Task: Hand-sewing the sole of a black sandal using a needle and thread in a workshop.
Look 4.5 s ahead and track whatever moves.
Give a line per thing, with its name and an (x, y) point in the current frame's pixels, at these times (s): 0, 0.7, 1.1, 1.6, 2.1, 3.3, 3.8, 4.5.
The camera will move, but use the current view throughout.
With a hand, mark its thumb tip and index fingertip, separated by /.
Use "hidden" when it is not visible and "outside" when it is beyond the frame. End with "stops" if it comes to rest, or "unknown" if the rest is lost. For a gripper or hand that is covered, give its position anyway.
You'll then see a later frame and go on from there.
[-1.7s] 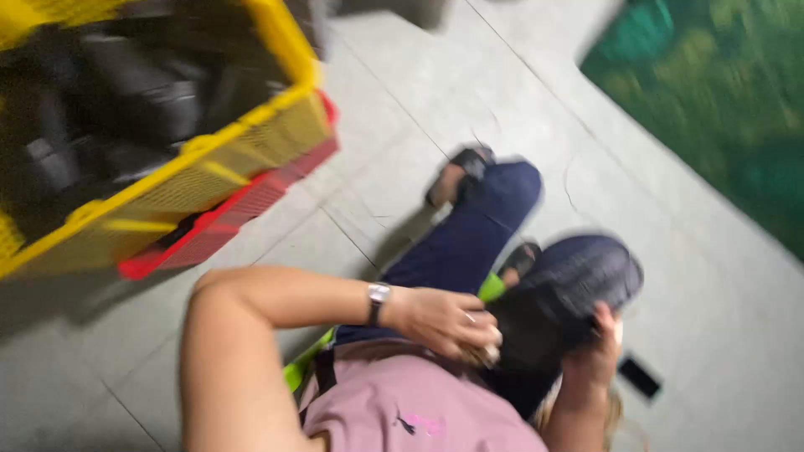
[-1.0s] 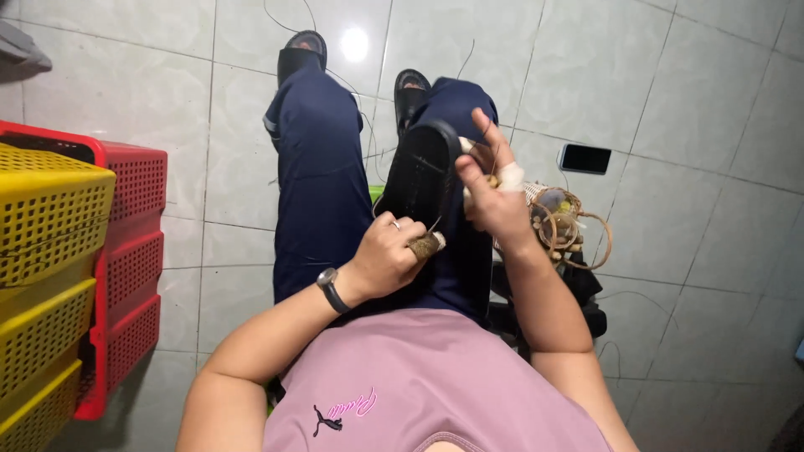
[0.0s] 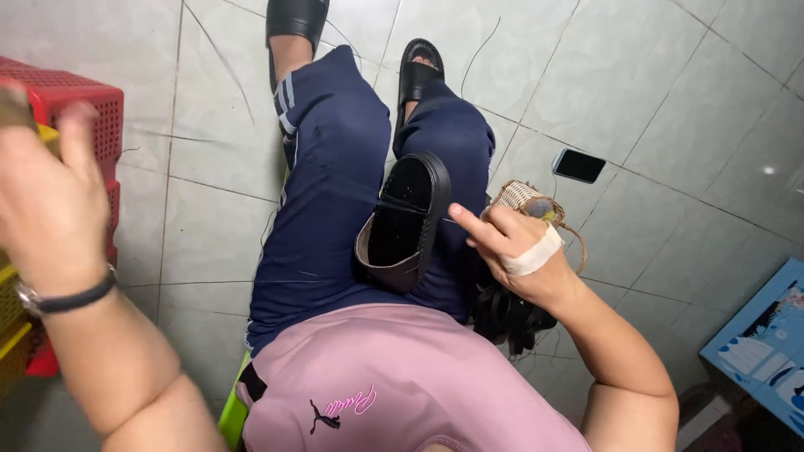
black sandal: (402, 223) (402, 217) (391, 205) (389, 215) (394, 207) (405, 199) (396, 208) (396, 209)
wooden-handled sewing awl: (475, 221) hidden hidden hidden (436, 196) hidden (437, 206) hidden
black thread: (339, 193) hidden hidden hidden (331, 158) (465, 188) (441, 186) (399, 183)
left hand: (89, 113)/(45, 103) (423, 215)/(412, 181) (419, 202)/(398, 177) (410, 200)/(394, 178) (289, 216)/(313, 183) (431, 196)/(422, 174) (397, 217)/(394, 186) (251, 104)/(241, 59)
right hand: (478, 232)/(460, 207) (474, 216)/(440, 194) (447, 199)/(413, 174) (428, 197)/(404, 171) (438, 205)/(437, 177) (521, 207)/(483, 181) (431, 217)/(419, 213) (744, 99)/(717, 106)

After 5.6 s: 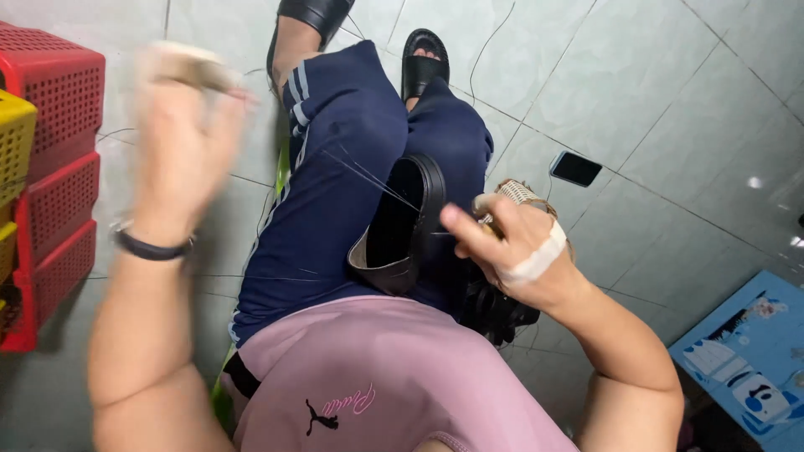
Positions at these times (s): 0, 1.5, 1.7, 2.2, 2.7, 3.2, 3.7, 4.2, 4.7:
wooden-handled sewing awl: (477, 226) hidden hidden (440, 209) (462, 214) (485, 220) hidden hidden hidden
black thread: (371, 178) (331, 173) (336, 176) (404, 206) (466, 206) (453, 222) (429, 218) (408, 206) hidden
left hand: (267, 118)/(242, 109) (404, 254)/(391, 242) (388, 232)/(401, 224) (403, 207)/(400, 184) (440, 233)/(427, 207) (427, 247)/(405, 212) (383, 219)/(364, 204) (268, 130)/(265, 50) (473, 176)/(468, 198)
right hand: (465, 239)/(449, 215) (456, 217)/(426, 186) (445, 216)/(422, 186) (454, 216)/(434, 175) (524, 231)/(481, 201) (465, 234)/(461, 225) (462, 238)/(461, 236) outside (467, 212)/(465, 197)

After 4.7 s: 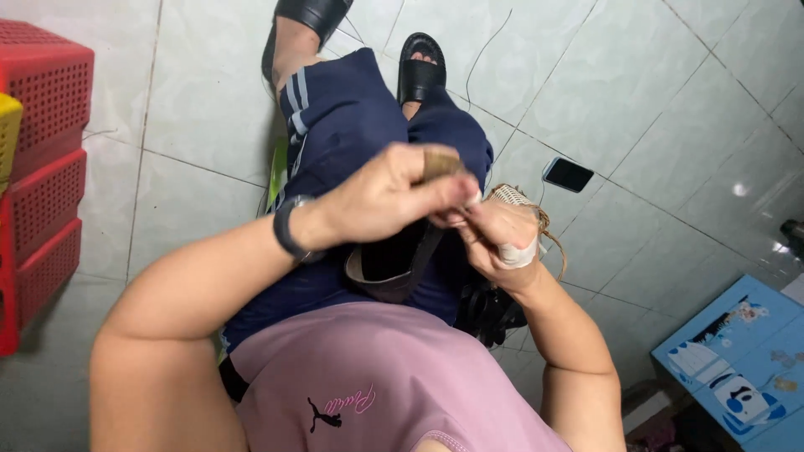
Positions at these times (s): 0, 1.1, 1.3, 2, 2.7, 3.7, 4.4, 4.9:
black sandal: (400, 245) (403, 234) (397, 233) (396, 220) (411, 229) (402, 245) (406, 230) (409, 237)
wooden-handled sewing awl: hidden (478, 215) hidden hidden (506, 226) (757, 173) (593, 199) (492, 216)
black thread: hidden (416, 209) (416, 209) (379, 182) (467, 216) (407, 205) (431, 172) (395, 187)
left hand: (470, 188)/(464, 208) (432, 237)/(420, 178) (433, 239)/(426, 181) (414, 258)/(427, 255) (450, 229)/(427, 211) (334, 165)/(306, 73) (456, 86)/(453, 129) (192, 120)/(144, 104)
right hand: (461, 220)/(460, 205) (491, 221)/(456, 199) (487, 227)/(446, 196) (456, 213)/(445, 189) (487, 241)/(480, 205) (754, 144)/(759, 123) (450, 201)/(445, 178) (500, 221)/(477, 200)

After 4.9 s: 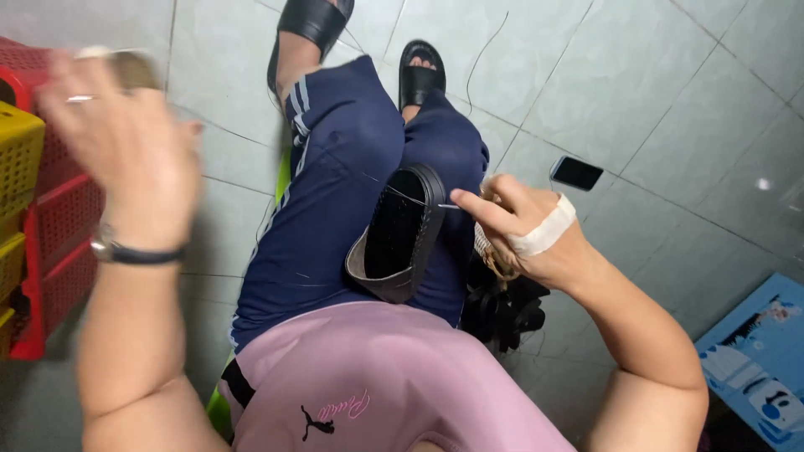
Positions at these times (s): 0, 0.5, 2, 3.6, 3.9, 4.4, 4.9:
black sandal: (397, 234) (405, 231) (417, 222) (409, 236) (409, 236) (401, 232) (404, 221)
wooden-handled sewing awl: (477, 210) (474, 210) hidden (767, 307) (694, 290) (578, 262) (470, 236)
black thread: (389, 188) (416, 206) (361, 215) (409, 230) (442, 242) (411, 227) (377, 210)
left hand: (193, 131)/(149, 118) (433, 250)/(423, 175) (435, 280)/(440, 275) (268, 167)/(286, 128) (407, 260)/(386, 263) (421, 222)/(427, 205) (288, 165)/(301, 134)
right hand: (485, 214)/(462, 195) (493, 208)/(451, 195) (446, 245)/(448, 226) (774, 300)/(757, 255) (454, 247)/(453, 223) (443, 228)/(426, 213) (476, 244)/(449, 225)

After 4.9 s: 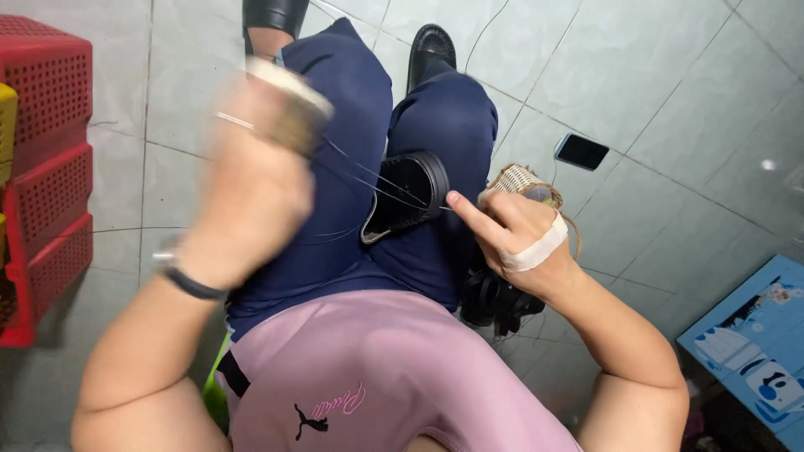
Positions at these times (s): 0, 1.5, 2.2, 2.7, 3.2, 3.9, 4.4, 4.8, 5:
black sandal: (406, 195) (418, 190) (422, 189) (416, 192) (402, 205) (391, 194) (397, 201) (412, 198) (414, 193)
wooden-handled sewing awl: (477, 211) (450, 205) hidden hidden hidden hidden (473, 210) (470, 210) hidden
black thread: (377, 182) (421, 205) (473, 214) (407, 225) (388, 194) (402, 160) (372, 183) (320, 150) (320, 150)
left hand: (277, 131)/(291, 95) (412, 202)/(400, 211) (445, 221)/(442, 199) (417, 254)/(422, 181) (246, 155)/(170, 37) (380, 84)/(390, 124) (162, 116)/(125, 89) (423, 221)/(412, 186) (427, 220)/(413, 183)
right hand: (484, 220)/(454, 198) (460, 213)/(461, 200) (562, 253)/(525, 218) (424, 235)/(416, 231) (764, 177)/(748, 176) (429, 190)/(416, 180) (487, 210)/(448, 191) stops

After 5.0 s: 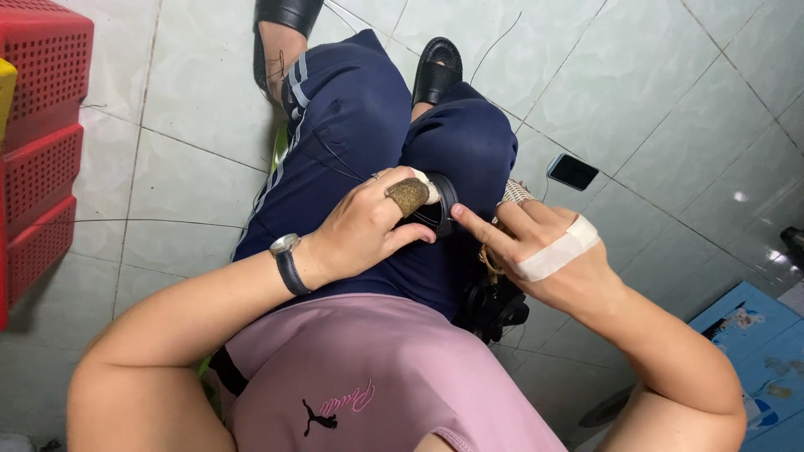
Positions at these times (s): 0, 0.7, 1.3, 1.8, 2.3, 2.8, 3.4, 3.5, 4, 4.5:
black sandal: (427, 207) (421, 211) (429, 213) (424, 217) (433, 217) (420, 214) (415, 208) (416, 209) (417, 220) (426, 217)
wooden-handled sewing awl: hidden hidden (490, 248) (493, 246) (472, 244) hidden hidden hidden (492, 231) (477, 262)
black thread: (339, 157) (341, 175) (450, 236) (439, 242) (433, 220) (412, 205) (429, 178) (430, 181) (394, 209) (340, 188)
left hand: (439, 234)/(428, 198) (421, 228)/(428, 207) (439, 247)/(420, 218) (415, 265)/(402, 260) (424, 247)/(427, 206) (312, 156)/(327, 88) (464, 51)/(456, 102) (461, 62)/(457, 107) (158, 127)/(77, 81) (434, 261)/(439, 177)
right hand: (497, 234)/(464, 211) (463, 230)/(456, 211) (456, 250)/(450, 239) (462, 246)/(460, 243) (442, 259)/(447, 249) (721, 181)/(698, 187) (453, 209)/(447, 185) (452, 212)/(445, 189) (498, 231)/(467, 216) (506, 235)/(460, 206)

